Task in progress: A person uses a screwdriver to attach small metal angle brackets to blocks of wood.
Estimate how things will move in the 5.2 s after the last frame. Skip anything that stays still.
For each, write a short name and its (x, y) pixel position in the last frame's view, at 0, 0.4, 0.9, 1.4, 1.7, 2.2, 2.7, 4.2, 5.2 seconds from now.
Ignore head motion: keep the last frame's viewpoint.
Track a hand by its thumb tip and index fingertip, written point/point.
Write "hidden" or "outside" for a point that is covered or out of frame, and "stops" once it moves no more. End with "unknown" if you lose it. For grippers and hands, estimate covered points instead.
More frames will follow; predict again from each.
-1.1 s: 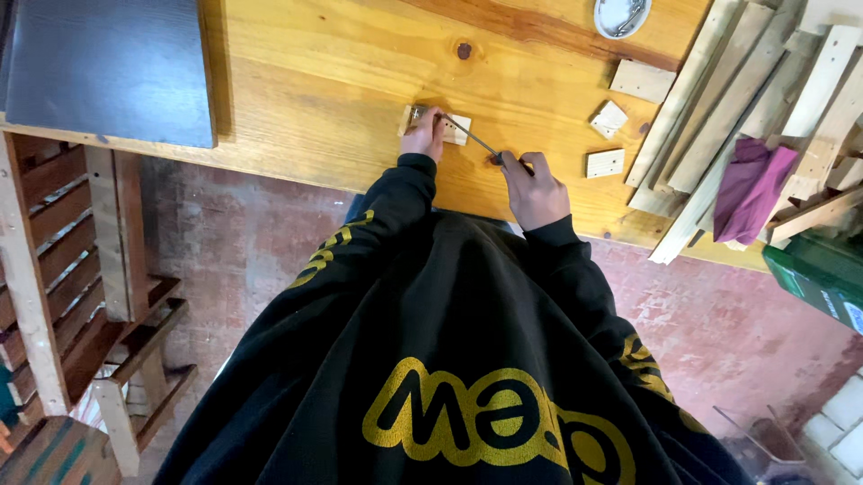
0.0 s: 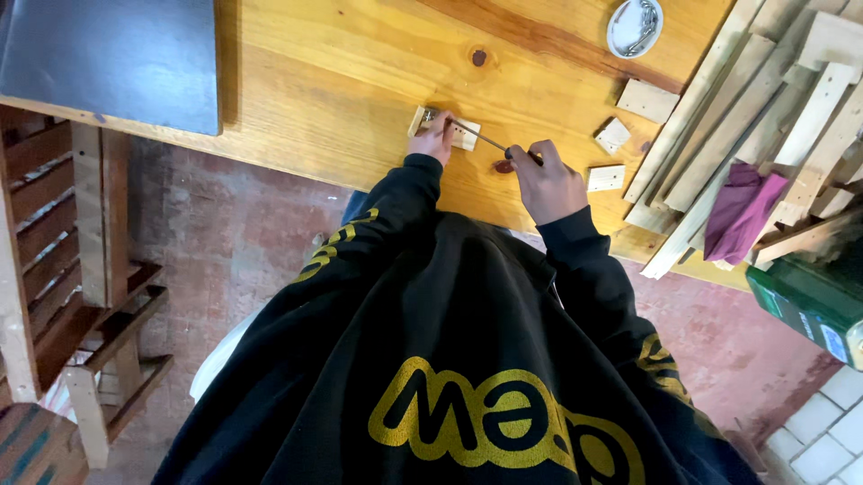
screwdriver: (499, 147) (495, 143) (480, 131) (472, 122) (470, 130) (475, 121) (477, 127) (468, 120) (455, 114)
right hand: (517, 161)/(515, 153) (518, 155)/(509, 148) (503, 170)/(496, 140) (490, 143)/(491, 135) (498, 147)/(484, 145) (486, 131)/(493, 139) (501, 147)/(499, 146) (491, 142)/(493, 140) (488, 116)/(484, 131)

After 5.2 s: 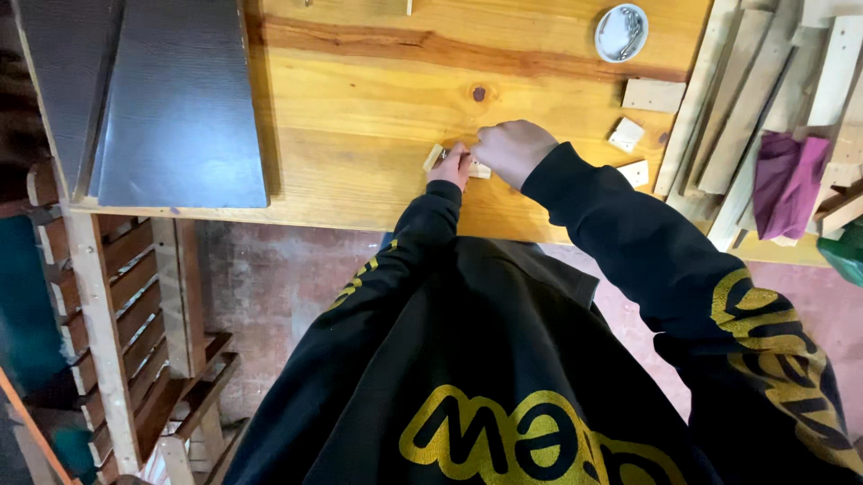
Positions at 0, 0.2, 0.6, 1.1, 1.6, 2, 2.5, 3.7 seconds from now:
screwdriver: (471, 154) (475, 152) (475, 153) (466, 156) (471, 156) (476, 157) (482, 157) (550, 163)
left hand: (473, 157)/(471, 157) (472, 156)/(467, 155) (471, 156)/(465, 156) (470, 158)/(466, 156) (470, 151)/(465, 157) (467, 151)/(463, 150) (469, 150)/(462, 151) (440, 211)/(418, 180)
right hand: (501, 149)/(500, 163) (500, 154)/(505, 165) (489, 148)/(500, 152) (497, 155)/(496, 164) (492, 162)/(483, 163) (477, 154)/(486, 145) (513, 178)/(502, 159) (550, 200)/(566, 181)

